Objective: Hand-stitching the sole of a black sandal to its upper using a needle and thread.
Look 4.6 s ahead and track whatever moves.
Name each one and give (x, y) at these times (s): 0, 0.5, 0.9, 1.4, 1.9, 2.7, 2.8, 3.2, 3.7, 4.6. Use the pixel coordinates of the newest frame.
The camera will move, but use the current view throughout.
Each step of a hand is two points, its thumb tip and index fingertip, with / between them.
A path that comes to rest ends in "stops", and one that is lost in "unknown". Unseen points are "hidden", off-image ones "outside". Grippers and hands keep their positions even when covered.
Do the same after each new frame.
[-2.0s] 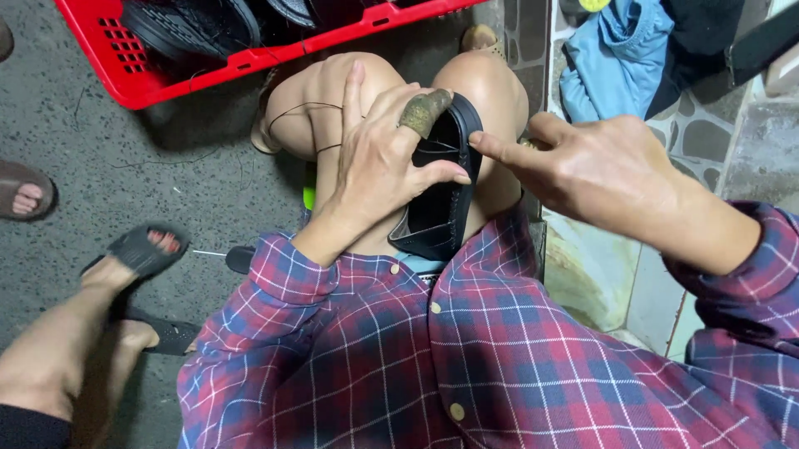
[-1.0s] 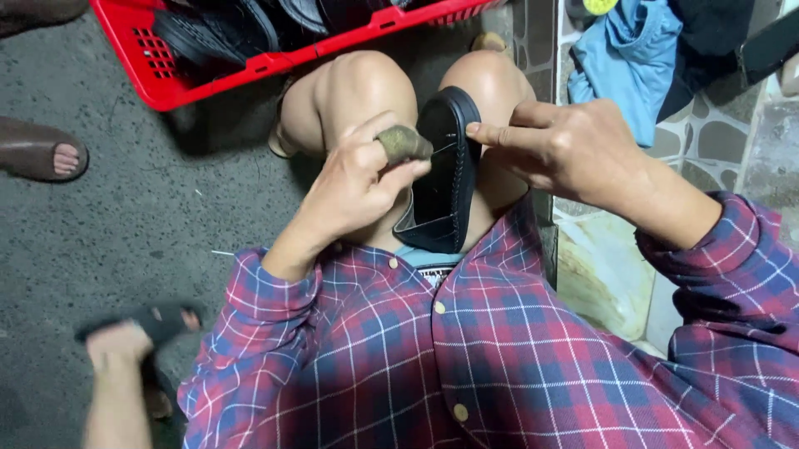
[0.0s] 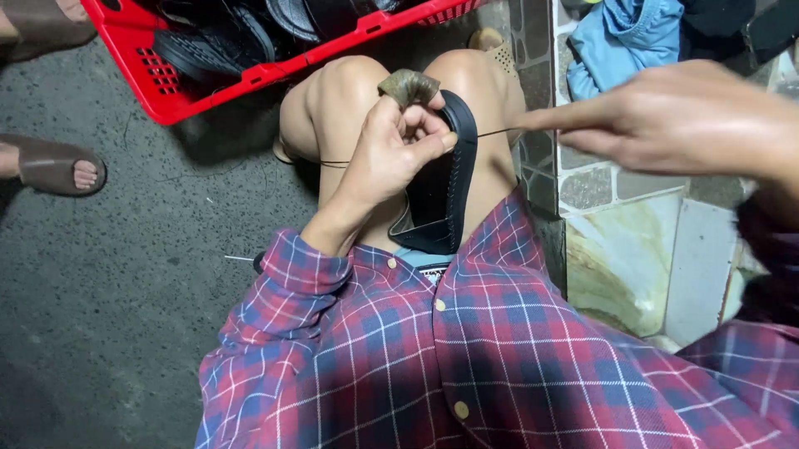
black sandal: (442, 177) (443, 163) (443, 163) (443, 163) (443, 163) (443, 163) (443, 163) (434, 169) (466, 181) (433, 170)
wooden-handled stitching awl: hidden (540, 127) (494, 185) (550, 120) (609, 49) (516, 95) (515, 92) (478, 94) (553, 148) (482, 171)
dark stitching thread: (489, 132) (462, 131) (459, 179) (445, 133) (488, 133) (472, 126) (472, 123) (415, 70) (371, 179) (338, 171)
left hand: (453, 138)/(439, 104) (437, 159)/(432, 144) (459, 160)/(449, 161) (430, 140)/(435, 151) (439, 156)/(416, 155) outside outside outside/(363, 10) (336, 133)/(370, 134) (232, 193)/(220, 201)
right hand: (568, 144)/(524, 119) (496, 143)/(496, 120) (466, 191)/(464, 183) (482, 171)/(470, 159) (585, 82)/(561, 25) (481, 136)/(472, 129) (478, 131)/(470, 125) (432, 113)/(438, 82) (520, 139)/(529, 100) (452, 174)/(461, 137)

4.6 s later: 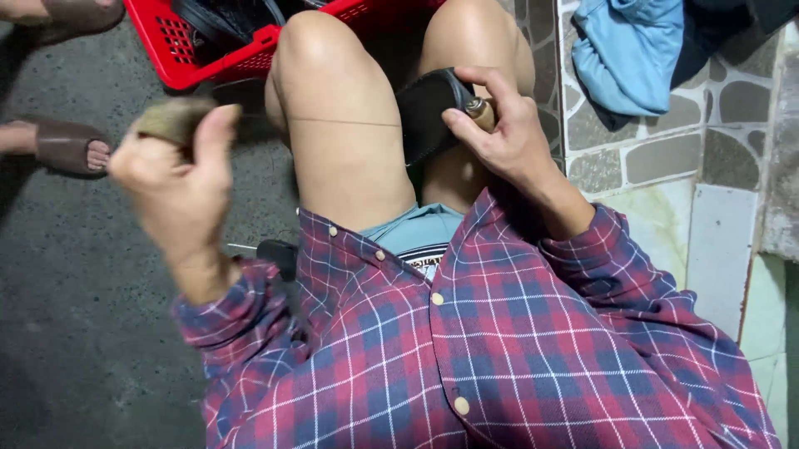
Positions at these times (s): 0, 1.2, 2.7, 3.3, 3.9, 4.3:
black sandal: (431, 115) (429, 108) (424, 80) (427, 83) (421, 81) (430, 91)
wooden-handled stitching awl: (479, 112) (479, 121) hidden (484, 116) (460, 107) (471, 117)
dark stitching thread: (337, 121) (358, 111) (309, 112) stops
left hand: (228, 102)/(216, 112) (111, 24)/(112, 41) (430, 113)/(411, 32) (435, 114)/(413, 39) (415, 111)/(403, 58) (442, 134)/(415, 52)
right hand: (450, 115)/(458, 77) (450, 128)/(463, 71) (468, 120)/(445, 91) (478, 115)/(439, 91) (453, 108)/(424, 96) (454, 124)/(441, 106)

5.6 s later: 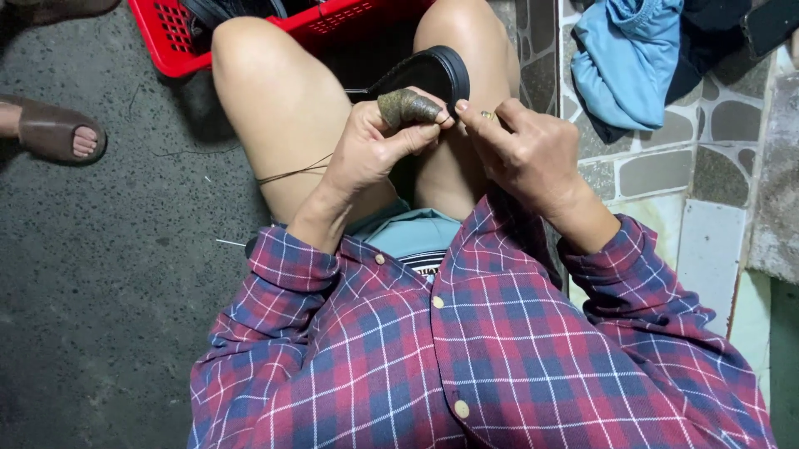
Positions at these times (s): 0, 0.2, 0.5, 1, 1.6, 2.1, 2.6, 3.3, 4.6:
black sandal: (422, 77) (423, 75) (441, 93) (443, 102) (430, 101) stops
wooden-handled stitching awl: (489, 118) (491, 116) (488, 122) (502, 133) (528, 160) (491, 181) (492, 155) (495, 115) hidden
dark stitching thread: (300, 171) (301, 171) (316, 160) (312, 164) (352, 134) (352, 127) (466, 143) (329, 123) (353, 111)
left hand: (446, 125)/(449, 115) (446, 122)/(448, 109) (425, 116)/(431, 90) (438, 130)/(429, 100) (433, 142)/(432, 134) (447, 146)/(435, 155) (416, 132)/(410, 172) (427, 125)/(428, 133) (173, 18)/(185, 20)
right hand: (478, 123)/(461, 113) (479, 120)/(465, 108) (466, 129)/(458, 108) (480, 156)/(460, 121) (493, 163)/(497, 135) (456, 185)/(462, 164) (556, 136)/(543, 136) (467, 116)/(479, 107) (493, 143)/(487, 101)

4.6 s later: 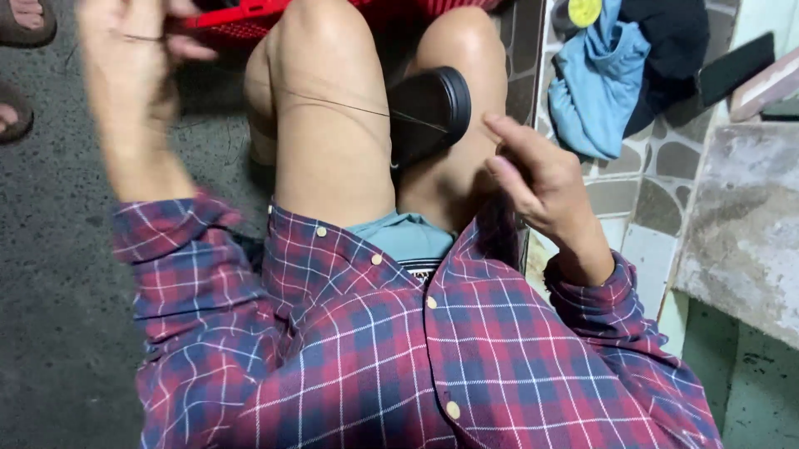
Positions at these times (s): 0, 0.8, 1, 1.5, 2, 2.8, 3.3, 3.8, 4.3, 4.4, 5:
black sandal: (427, 115) (443, 106) (444, 105) (442, 121) (450, 115) (450, 115) (460, 128) (445, 119) stops
wooden-handled stitching awl: hidden hidden (512, 151) (497, 156) (503, 152) (503, 151) (523, 172) (542, 192) (503, 186) (495, 190) hidden
dark stitching thread: (343, 106) (311, 119) (311, 119) (311, 119) (315, 124) (320, 140) (322, 150) (342, 140) (347, 137) (344, 138) (340, 133)
left hand: outside (450, 154)/(448, 60) (455, 150)/(449, 61) (449, 167)/(455, 86) (447, 152)/(423, 131) (447, 128)/(452, 125) (457, 162)/(457, 146) (448, 153)/(439, 147) (470, 160)/(458, 167) (470, 161)/(460, 169) (443, 145)/(444, 161)
right hand: (494, 160)/(493, 119) (482, 154)/(473, 123) (481, 155)/(471, 120) (482, 158)/(461, 139) (487, 159)/(472, 142) (487, 157)/(473, 141) (500, 183)/(478, 164) (504, 205)/(511, 160) (462, 179)/(468, 176) (458, 183)/(465, 180) (485, 177)/(479, 162)

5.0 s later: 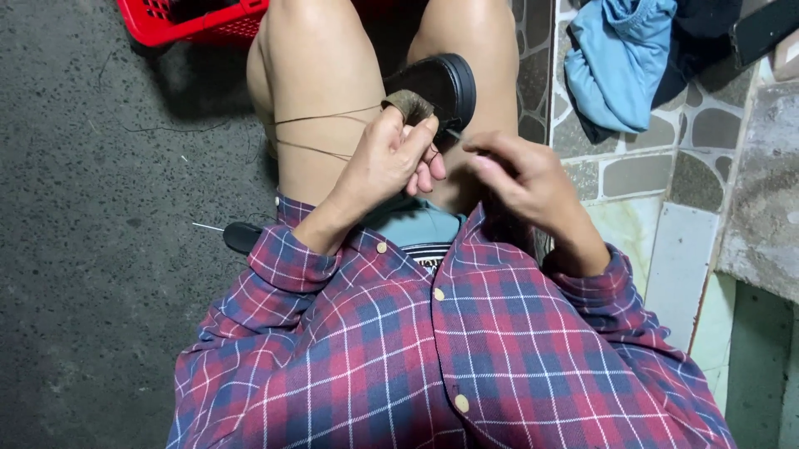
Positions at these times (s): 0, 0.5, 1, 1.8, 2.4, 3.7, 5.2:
black sandal: (434, 95) (434, 95) (434, 95) (434, 95) (434, 95) (438, 103) (436, 117)
wooden-handled stitching awl: hidden hidden (514, 136) (504, 99) (599, 117) hidden (491, 131)
dark stitching thread: (331, 116) (491, 134) (474, 142) (454, 112) (501, 121) (300, 106) (300, 106)
left hand: (435, 122)/(439, 140) (423, 131)/(421, 117) (450, 155)/(408, 165) unknown
right hand: (480, 153)/(474, 139) (668, 138)/(680, 131) (477, 147)/(476, 144) (457, 121)/(462, 124) (550, 137)/(549, 136) (499, 146)/(480, 110) (475, 137)/(463, 123)

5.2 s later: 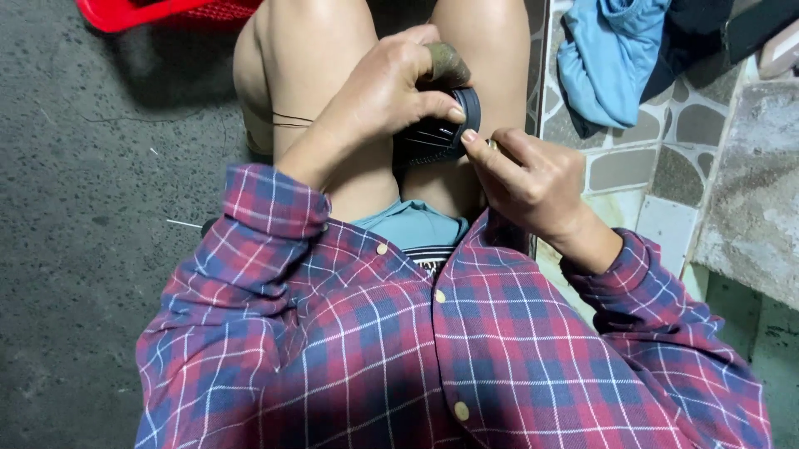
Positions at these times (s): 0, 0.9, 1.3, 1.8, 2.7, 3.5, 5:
black sandal: (434, 130) (447, 123) (447, 123) (458, 136) (447, 132) stops
wooden-handled stitching awl: (492, 146) (501, 149) (502, 152) (533, 167) (498, 222) (679, 136) (536, 141)
dark stitching thread: (292, 121) (324, 162) (318, 155) (503, 167) (343, 160) (505, 148) (486, 160)
left hand: (461, 115)/(466, 81) (443, 181)/(452, 177) (448, 144)/(452, 137) (457, 152)/(451, 122) (478, 173)/(455, 184) (434, 152)/(429, 149) (445, 172)/(408, 173)
right hand: (475, 150)/(464, 138) (485, 154)/(475, 147) (486, 158)/(474, 147) (568, 209)/(537, 166) (465, 217)/(466, 206) (680, 102)/(652, 103) (487, 164)/(487, 159)

